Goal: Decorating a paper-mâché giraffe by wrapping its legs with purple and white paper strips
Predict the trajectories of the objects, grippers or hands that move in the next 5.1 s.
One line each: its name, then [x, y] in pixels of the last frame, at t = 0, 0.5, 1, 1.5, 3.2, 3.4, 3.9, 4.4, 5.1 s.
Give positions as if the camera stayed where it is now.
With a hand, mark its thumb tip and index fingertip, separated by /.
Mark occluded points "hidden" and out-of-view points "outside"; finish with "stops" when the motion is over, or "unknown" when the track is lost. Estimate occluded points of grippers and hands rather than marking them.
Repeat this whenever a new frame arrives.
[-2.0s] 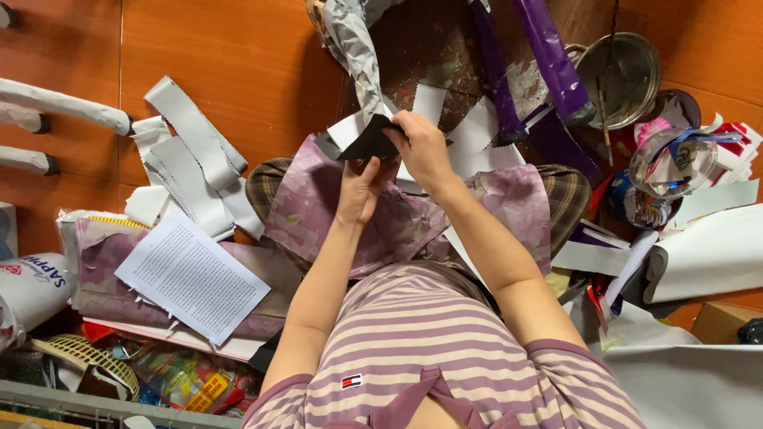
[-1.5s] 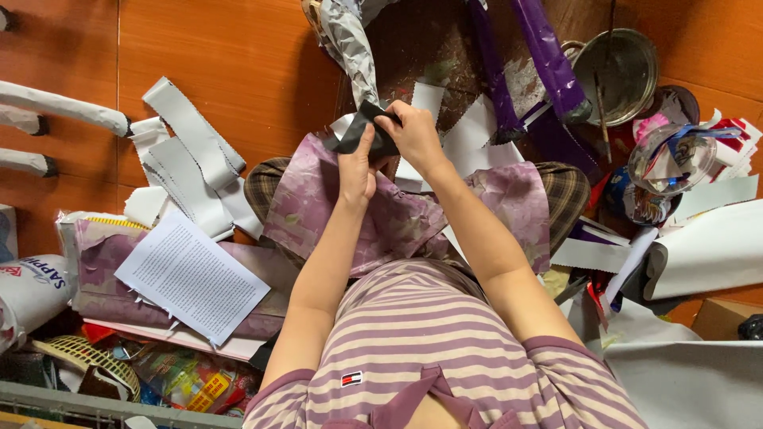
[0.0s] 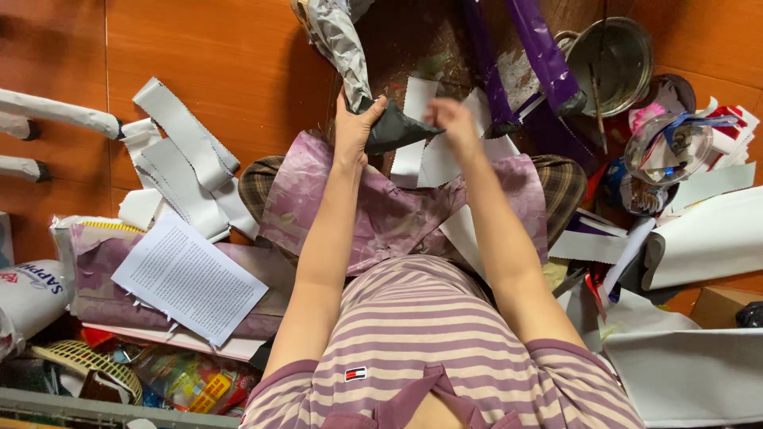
paper-mâché giraffe with purple legs: [341, 36] [343, 35] [344, 34] [346, 31] [348, 15] outside outside outside outside
black paper piece: [393, 129] [384, 131] [388, 128] [381, 134] [376, 147] [372, 151] [367, 145] [374, 141] [375, 148]
purple and white paper strip: [463, 238] [463, 238] [463, 238] hidden [485, 262] [490, 264] [519, 249] [652, 45] [647, 116]
left hand: [383, 102]/[355, 81] [388, 97]/[360, 86] [385, 93]/[363, 86] [384, 104]/[371, 87] [390, 124]/[369, 93] [382, 122]/[360, 93] [380, 115]/[347, 86] [385, 118]/[367, 84] [393, 120]/[378, 112]
right hand: [431, 110]/[427, 101] [394, 97]/[384, 100] [386, 104]/[408, 95] [360, 84]/[380, 44] [481, 256]/[494, 250] [494, 246]/[505, 244] [518, 236]/[525, 235] [658, 43]/[662, 41] [642, 71]/[644, 36]

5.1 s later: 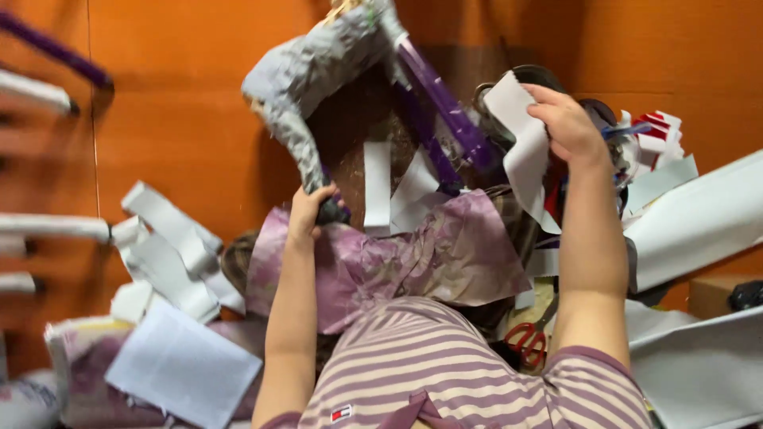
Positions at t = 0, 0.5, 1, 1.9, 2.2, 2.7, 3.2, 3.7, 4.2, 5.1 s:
paper-mâché giraffe with purple legs: [322, 66] [322, 80] [308, 92] [296, 113] [296, 113] [296, 120] [299, 114] [300, 117] [302, 116] [322, 90]
purple and white paper strip: [525, 143] [424, 189] [389, 179] [380, 175] [377, 174] [384, 174] [402, 178] [407, 174] [290, 207] [368, 166]
left hand: [339, 185]/[327, 181] [309, 172]/[309, 167] [288, 211]/[313, 203] [307, 203]/[311, 210] [315, 204]/[310, 192] [342, 194]/[324, 186] [344, 192]/[330, 186] [330, 188]/[321, 181] [270, 205]/[222, 205] [361, 193]/[340, 187]
right hand: [520, 110]/[514, 85] [327, 208]/[307, 194] [330, 213]/[304, 204] [358, 192]/[361, 189] [360, 193]/[360, 188] [354, 189]/[362, 192] [331, 186]/[333, 164] [316, 188]/[320, 186] [311, 183]/[322, 178] [351, 183]/[357, 196]

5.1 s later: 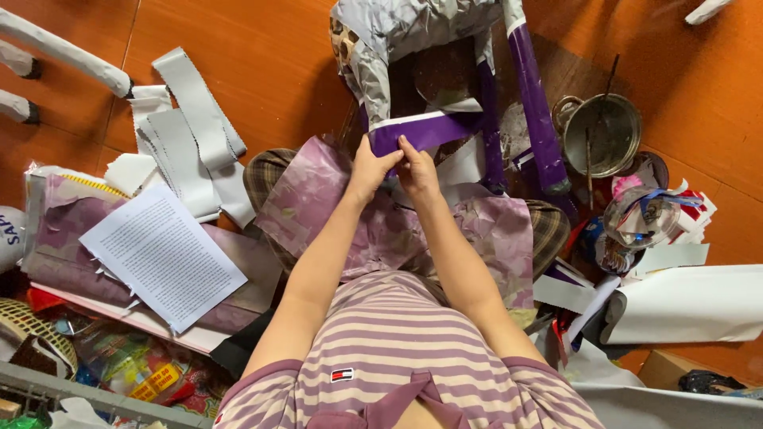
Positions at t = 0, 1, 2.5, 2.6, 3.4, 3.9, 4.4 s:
paper-mâché giraffe with purple legs: [423, 26] [415, 17] [423, 20] [425, 23] [435, 24] [433, 13] [424, 18]
purple and white paper strip: [427, 129] [318, 122] [426, 127] [425, 124] [323, 86] [432, 85] [423, 107]
left hand: [408, 152]/[387, 136] [320, 124]/[272, 106] [408, 142]/[381, 121] [407, 144]/[383, 123] [343, 81]/[294, 53] [399, 115]/[363, 98] [413, 124]/[373, 104]
right hand: [404, 139]/[402, 154] [376, 114]/[375, 124] [479, 144]/[470, 142] [422, 140]/[416, 128] [372, 109]/[397, 86] [414, 106]/[416, 104] [469, 101]/[471, 102]

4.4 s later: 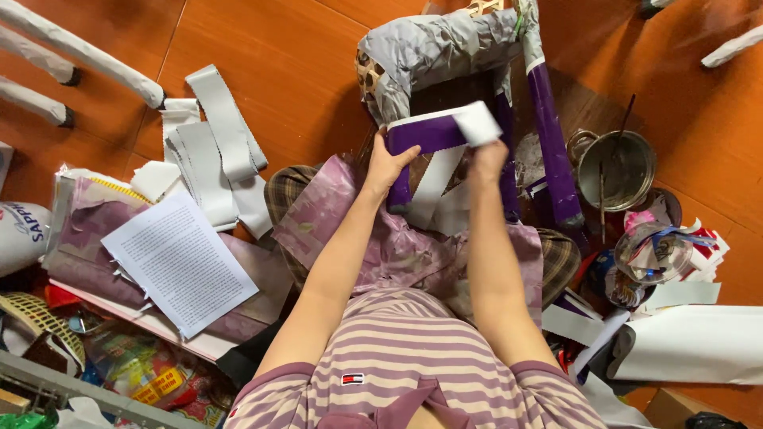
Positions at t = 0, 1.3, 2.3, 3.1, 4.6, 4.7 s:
paper-mâché giraffe with purple legs: [441, 50] [453, 45] [476, 53] outside outside [371, 5]
purple and white paper strip: [435, 131] [385, 75] [402, 174] [472, 102] [414, 120] [412, 124]
left hand: [424, 146]/[387, 125] [399, 89]/[372, 57] [401, 69]/[408, 49] [396, 138]/[379, 110] [423, 163]/[410, 126] [427, 166]/[410, 123]
right hand: [479, 129]/[480, 130] [405, 121]/[398, 120] [410, 132]/[406, 130] [472, 128]/[475, 71] [418, 1]/outside [418, 0]/outside

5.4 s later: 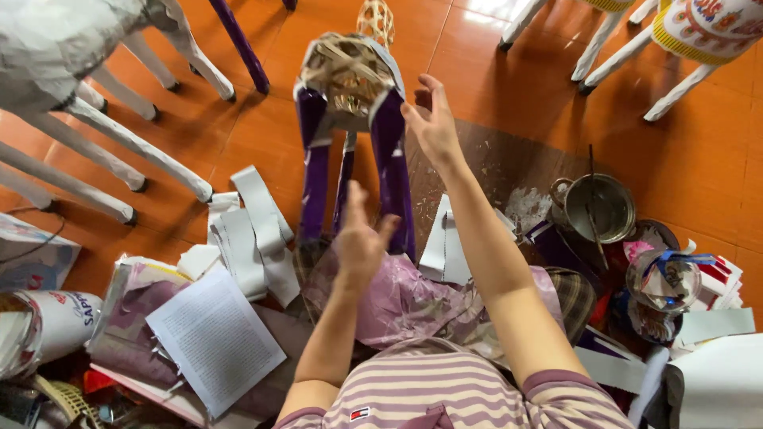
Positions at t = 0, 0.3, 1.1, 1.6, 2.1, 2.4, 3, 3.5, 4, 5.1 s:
paper-mâché giraffe with purple legs: [352, 107] [351, 119] [335, 177] [318, 147] stops
purple and white paper strip: [610, 369] [610, 369] [610, 369] [610, 369] [618, 397] [610, 400] [611, 371] [503, 305] [512, 322] [513, 328]
left hand: [390, 213]/[360, 186] [315, 212]/[287, 189] [301, 259]/[313, 254] [422, 301]/[421, 302] [427, 292]/[428, 293] [426, 291]/[428, 290] [442, 309]/[449, 299] [427, 274]/[430, 255] [382, 241]/[384, 225] [494, 328]/[490, 322]
right hand: [400, 104]/[420, 75] [384, 215]/[403, 176] [493, 236]/[491, 230] [552, 304]/[548, 294] [558, 386]/[560, 374] [547, 382]/[548, 373] [596, 373]/[596, 375] [510, 348]/[513, 325] [610, 414]/[608, 398] [503, 324]/[510, 333]

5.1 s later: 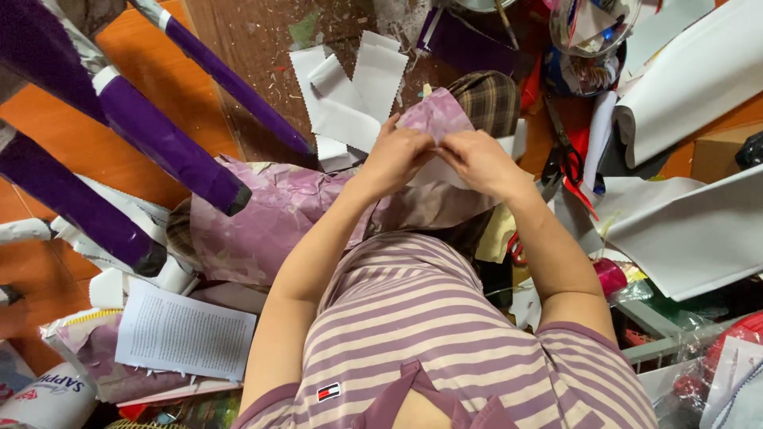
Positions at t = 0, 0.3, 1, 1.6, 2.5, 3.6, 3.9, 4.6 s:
purple and white paper strip: [444, 167] [434, 196] [418, 200] [408, 162] [403, 131] [318, 68] [313, 66] [323, 75]
thin glue brush: [508, 24] [508, 24] [508, 24] [508, 24] [508, 24] outside [378, 57] [317, 140]
left hand: [433, 159]/[426, 155] [427, 181]/[427, 175] [407, 189]/[411, 180] [375, 183]/[369, 171] [349, 138]/[314, 91] [332, 131]/[323, 122] [333, 130]/[329, 125] [351, 136]/[349, 129]
right hand: [438, 154]/[450, 157] [430, 171]/[442, 177] [414, 165]/[424, 187] [447, 130]/[443, 135] [336, 113]/[347, 105] [489, 41]/[484, 16] [415, 79]/[402, 57] [382, 141]/[372, 134]

